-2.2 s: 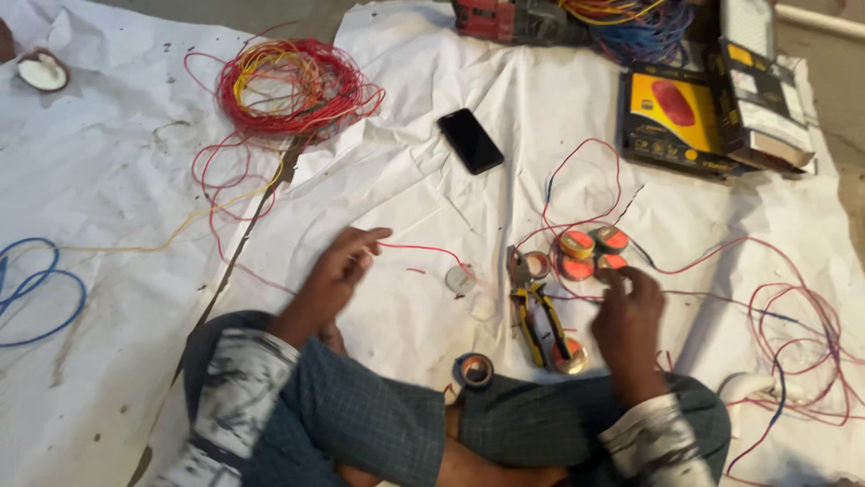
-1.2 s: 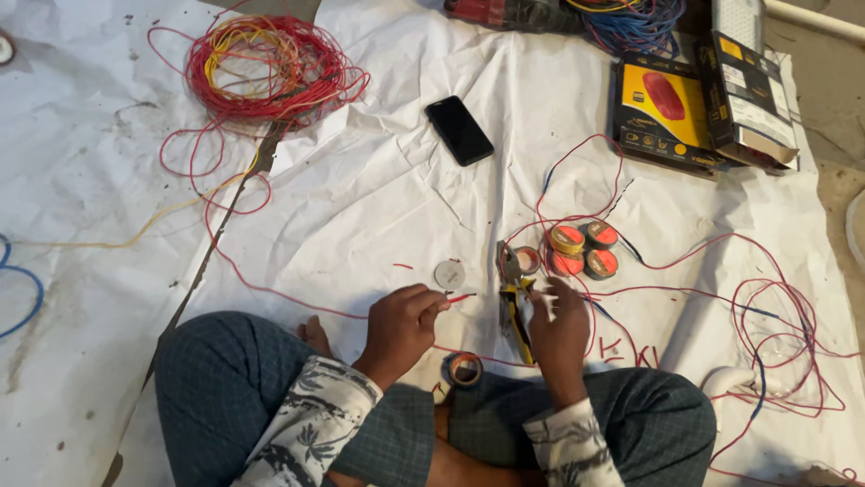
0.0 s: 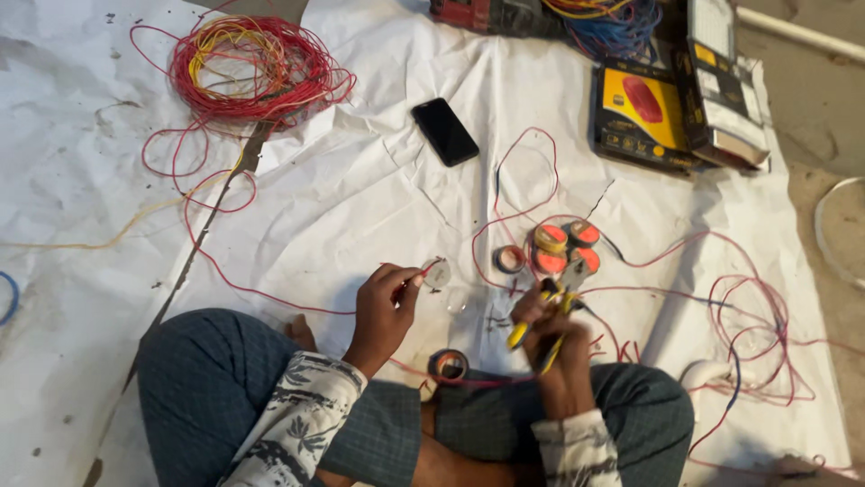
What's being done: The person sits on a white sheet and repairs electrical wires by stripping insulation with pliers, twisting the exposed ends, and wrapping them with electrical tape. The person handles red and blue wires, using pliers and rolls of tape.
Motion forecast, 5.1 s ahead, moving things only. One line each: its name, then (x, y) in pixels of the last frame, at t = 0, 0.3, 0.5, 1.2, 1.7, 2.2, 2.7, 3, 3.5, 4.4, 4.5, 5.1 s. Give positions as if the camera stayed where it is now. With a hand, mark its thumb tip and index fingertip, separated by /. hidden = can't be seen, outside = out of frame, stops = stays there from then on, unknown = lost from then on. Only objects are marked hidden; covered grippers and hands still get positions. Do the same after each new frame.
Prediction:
yellow-handled pliers: (554, 300) (506, 313) (477, 317) (452, 335) (456, 330) (457, 335) (458, 338) (459, 342) (458, 345) (478, 287) (486, 293) (475, 310)
red wire trailing from a coil: (324, 311) (325, 304) (322, 311) (328, 302) (324, 296) (325, 294) (324, 290) (329, 289) (328, 297) (377, 247) (379, 248) (339, 258)
left hand: (420, 281)/(420, 278) (420, 276)/(420, 273) (417, 270)/(416, 268) (438, 299)/(437, 291) (436, 299)/(441, 287) (434, 303)/(439, 292) (435, 309)/(443, 297) (441, 310)/(447, 297) (441, 311)/(447, 298) (450, 368)/(448, 339) (452, 372)/(447, 340) (428, 356)/(422, 327)
right hand: (539, 332)/(541, 288) (487, 343)/(491, 326) (473, 333)/(470, 315) (440, 371)/(429, 348) (449, 368)/(438, 338) (451, 371)/(440, 344) (446, 378)/(438, 352) (446, 401)/(438, 367) (433, 390)/(438, 376) (457, 306)/(451, 305) (454, 295)/(452, 304) (462, 285)/(453, 303)

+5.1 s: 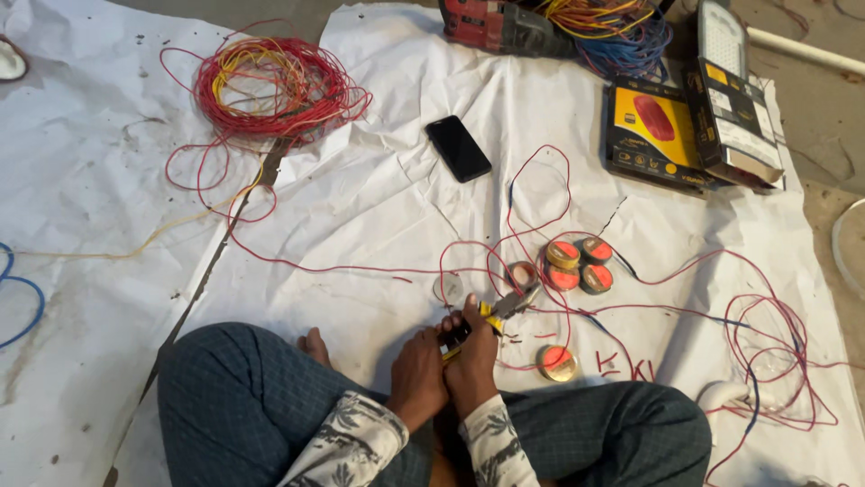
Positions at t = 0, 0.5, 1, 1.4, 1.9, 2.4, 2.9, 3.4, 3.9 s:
yellow-handled pliers: (487, 319) (495, 314) (530, 326) (484, 334) (469, 339) (471, 344) (488, 331) (481, 348) (469, 353)
red wire trailing from a coil: (351, 266) (351, 266) (343, 314) (351, 308) (348, 295) (350, 294) (318, 307) (328, 332) (350, 290)
left hand: (439, 365)/(433, 336) (461, 402)/(462, 341) (420, 294)/(422, 280) (451, 295)/(449, 290) (455, 305)/(458, 297) (458, 312)/(459, 305) (445, 310)/(455, 314) (487, 325)/(494, 307) (464, 348)/(446, 318)
right hand: (473, 294)/(464, 312) (474, 301)/(476, 312) (505, 352)/(514, 309) (480, 373)/(460, 322) (462, 383)/(448, 354) (450, 379)/(451, 357) (488, 339)/(486, 311) (468, 383)/(466, 351) (459, 387)/(463, 346)

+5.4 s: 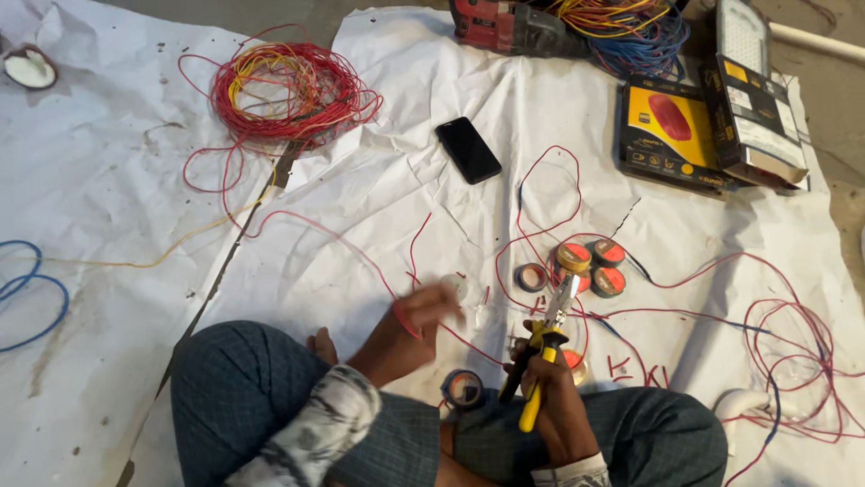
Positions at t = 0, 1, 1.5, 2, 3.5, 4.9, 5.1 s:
yellow-handled pliers: (546, 338) (537, 339) (525, 338) (518, 339) (467, 343) (491, 342) (493, 349)
red wire trailing from a coil: (372, 266) (342, 264) (323, 276) stops
red wire with blue taped joints: (520, 196) (520, 196) (520, 196) (522, 195) (514, 200) (492, 206) (498, 214)
left hand: (437, 316)/(451, 298) (342, 321)/(322, 311) (302, 237)/(274, 214) (428, 253)/(440, 253) (452, 313)/(453, 312) (459, 309)/(486, 267) (471, 328)/(478, 299)
right hand: (529, 367)/(526, 326) (522, 379)/(508, 336) (512, 379)/(498, 338) (497, 385)/(496, 339) (457, 387)/(456, 348) (473, 381)/(480, 337) (465, 380)/(483, 347)

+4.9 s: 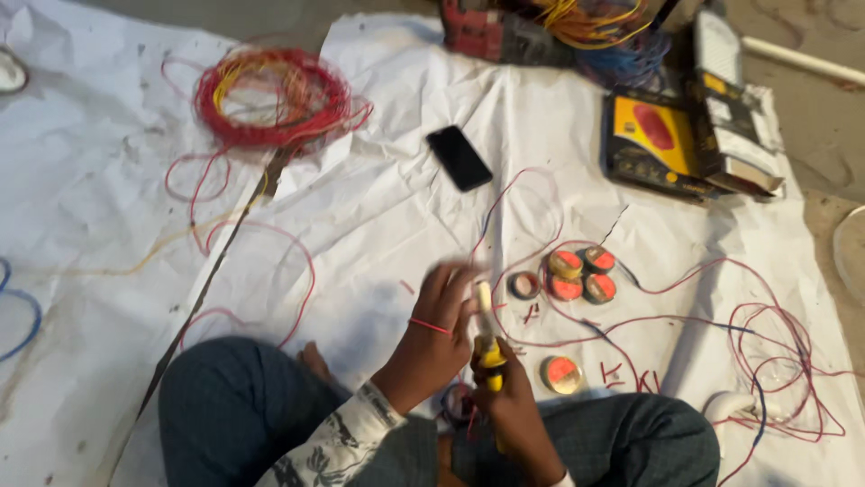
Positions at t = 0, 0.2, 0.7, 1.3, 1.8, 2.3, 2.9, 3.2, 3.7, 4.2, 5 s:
yellow-handled pliers: (491, 354) (489, 361) (482, 372) (559, 329) (558, 337) stops
red wire trailing from a coil: (311, 287) (311, 287) (311, 287) (311, 287) (311, 287) (311, 287) (311, 287) (311, 287) (311, 287) (306, 287) (393, 267)
red wire with blue taped joints: (488, 219) (498, 227) (517, 231) (498, 237) (489, 236) (483, 238) (486, 232) (488, 236) (482, 231) (495, 233) (588, 266)
left hand: (460, 322)/(486, 281) (471, 341)/(477, 312) (468, 351)/(455, 346) (461, 323)/(457, 305) (450, 319)/(456, 296) (468, 344)/(474, 304) (474, 318)/(480, 301) (505, 368)/(509, 334) (243, 344)/(240, 334) (252, 314)/(251, 307) (466, 139)/(455, 137)
right hand: (473, 394)/(478, 350) (464, 393)/(482, 360) (476, 427)/(466, 359) (548, 350)/(568, 332) (510, 333)/(531, 316) (499, 316)/(491, 311) (492, 341)/(480, 320) (544, 297)/(525, 294) (581, 261)/(577, 263) (513, 311)/(507, 304) (508, 286)/(514, 299)

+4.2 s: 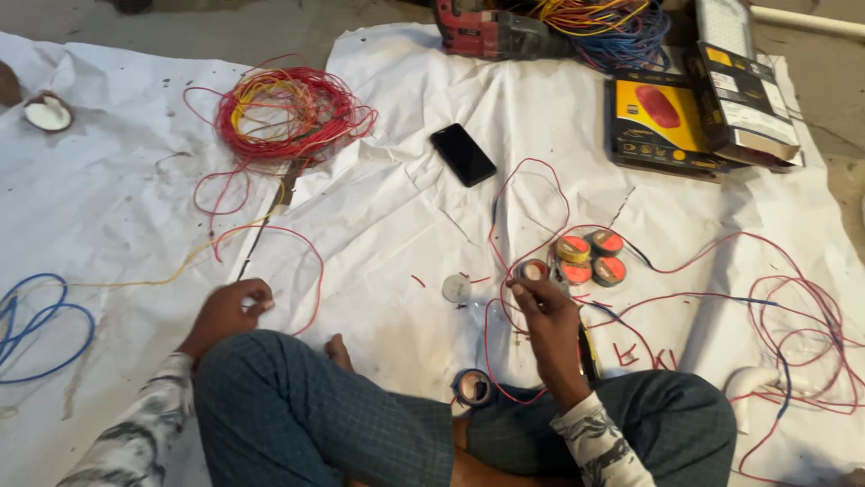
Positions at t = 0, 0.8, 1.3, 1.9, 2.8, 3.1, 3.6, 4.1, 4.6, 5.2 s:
yellow-handled pliers: (581, 331) (581, 331) (581, 331) (581, 331) (581, 331) (581, 331) (581, 331) (583, 300) (623, 245) (620, 230)
red wire trailing from a coil: (320, 273) (409, 240) (479, 214) (435, 174) (427, 172) (424, 171) (433, 160) (434, 162) (437, 160) (455, 171)
red wire with blue taped joints: (496, 212) (568, 233) (523, 233) (510, 171) (521, 174) (538, 162) (564, 148) (567, 151) (561, 152) (559, 162)
dark blue electrical tape roll: (472, 387) hidden hidden hidden hidden (530, 279) (535, 234) stops
left hand: (275, 303)/(273, 296) (456, 119)/(446, 118) (524, 199)/(527, 195) (547, 213)/(552, 211) (537, 202)/(537, 204) (528, 195)/(529, 195) (532, 194)/(532, 194) (536, 199)/(536, 199) (537, 201)/(542, 203) (540, 225)/(544, 226)
right hand: (518, 289)/(513, 283) (510, 264)/(517, 276) (571, 208)/(565, 201) (551, 224)/(549, 224) (513, 336)/(514, 327) (549, 281)/(539, 276) (588, 286)/(624, 283) (564, 298)/(616, 271) (611, 240)/(646, 214) (556, 225)/(564, 222)

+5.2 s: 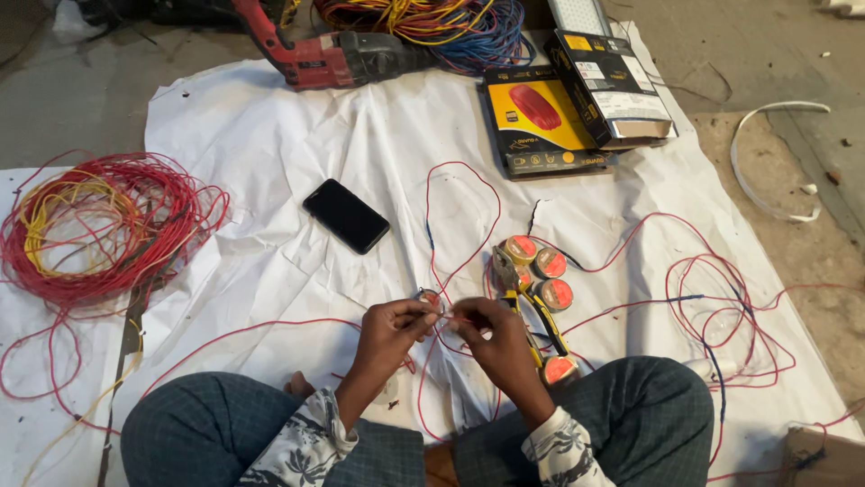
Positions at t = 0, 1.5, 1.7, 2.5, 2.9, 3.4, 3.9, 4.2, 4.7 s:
red wire trailing from a coil: (304, 321) (307, 290) (308, 305) (309, 311) (312, 310) (307, 318) stops
left hand: (433, 317)/(437, 310) (446, 316)/(443, 312) stops
right hand: (451, 324)/(458, 312) (466, 322)/(463, 319) (462, 329)/(458, 337) (464, 336)/(470, 317) (463, 338)/(461, 340) (464, 342)/(460, 328) (472, 331)/(471, 327) (464, 343)/(458, 327) (468, 343)/(465, 320)

